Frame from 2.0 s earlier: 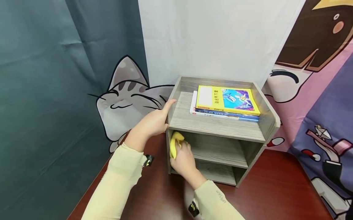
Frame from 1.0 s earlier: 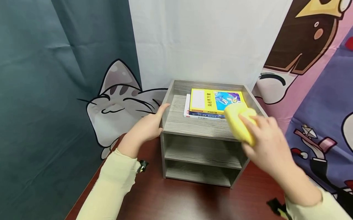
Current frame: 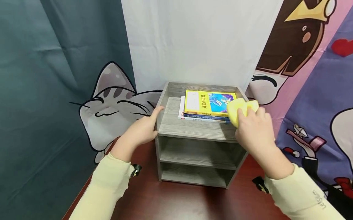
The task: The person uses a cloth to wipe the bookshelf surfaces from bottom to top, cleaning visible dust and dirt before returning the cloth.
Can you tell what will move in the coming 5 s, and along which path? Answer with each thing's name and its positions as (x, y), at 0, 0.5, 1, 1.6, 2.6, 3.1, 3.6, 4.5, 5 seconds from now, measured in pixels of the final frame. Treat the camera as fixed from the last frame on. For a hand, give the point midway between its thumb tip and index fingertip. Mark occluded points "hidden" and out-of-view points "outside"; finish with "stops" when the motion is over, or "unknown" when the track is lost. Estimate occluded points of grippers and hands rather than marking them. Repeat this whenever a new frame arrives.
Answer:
yellow and black cleaning cloth: (241, 110) (241, 123) (232, 122) (205, 119) (181, 118) (174, 117) (165, 120) (164, 110) (164, 113)
left hand: (159, 119) (159, 119) (159, 119) (160, 119) (159, 119) (155, 123) (161, 144) stops
right hand: (241, 121) (238, 130) (231, 132) (203, 130) (181, 127) (173, 126) (164, 121) (163, 110) (161, 117)

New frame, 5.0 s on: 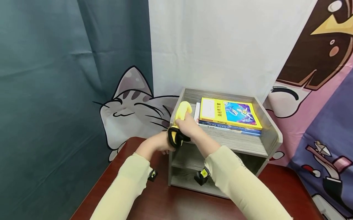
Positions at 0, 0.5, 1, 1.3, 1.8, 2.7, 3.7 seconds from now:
yellow and black cleaning cloth: (180, 118) (185, 110) (187, 104) (187, 104) (184, 112) (187, 108) hidden
right hand: (177, 122) (182, 111) (185, 103) (186, 102) (184, 109) (186, 111) unknown

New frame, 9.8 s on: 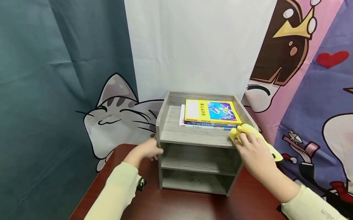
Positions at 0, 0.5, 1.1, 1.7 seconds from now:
yellow and black cleaning cloth: (252, 136) (243, 161) (259, 170) (244, 171)
left hand: (161, 144) (162, 145) (155, 158) (149, 178)
right hand: (240, 143) (243, 171) (259, 178) (239, 177)

